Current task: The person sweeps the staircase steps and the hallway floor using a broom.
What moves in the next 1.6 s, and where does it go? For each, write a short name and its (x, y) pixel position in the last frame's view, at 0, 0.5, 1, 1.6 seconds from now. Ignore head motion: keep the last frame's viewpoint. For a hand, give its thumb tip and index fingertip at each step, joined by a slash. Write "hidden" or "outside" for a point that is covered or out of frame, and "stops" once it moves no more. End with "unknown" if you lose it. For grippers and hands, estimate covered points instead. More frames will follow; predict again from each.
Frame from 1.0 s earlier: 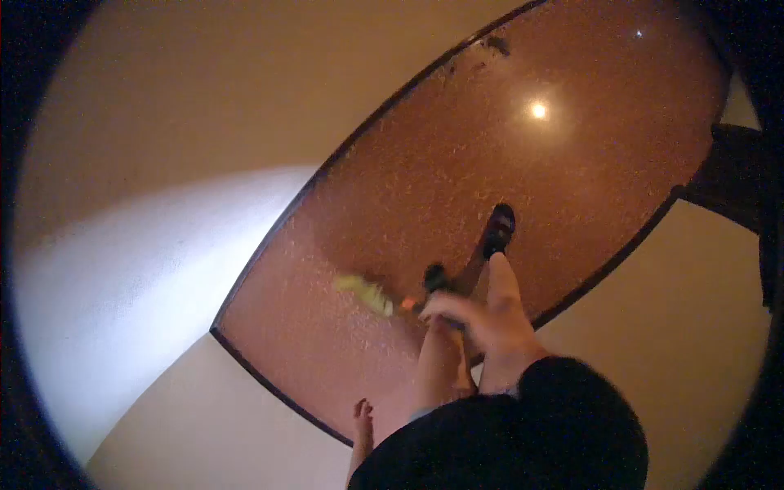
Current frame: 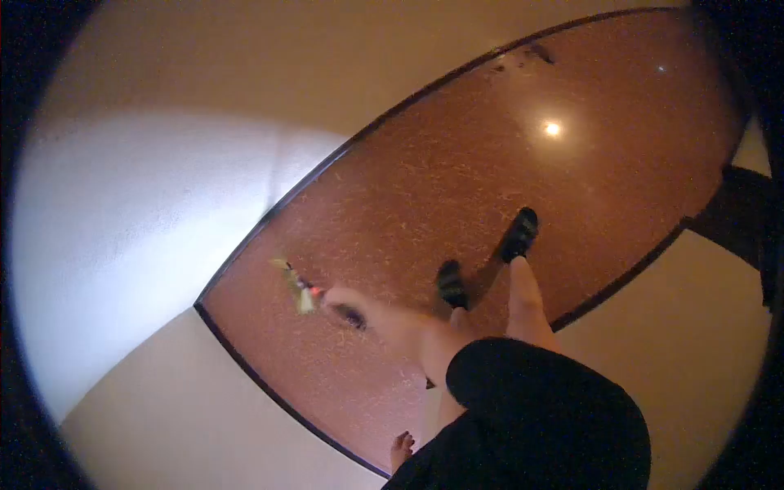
broom with black handle and orange label: (312, 293) (542, 145) (402, 296) (624, 171)
left hand: (409, 435)/(408, 432) (394, 416)/(395, 411) (399, 408)/(398, 404) (439, 353)/(435, 351)
right hand: (346, 320)/(353, 318) (575, 211)/(582, 218) (429, 324)/(438, 324) (650, 255)/(646, 244)

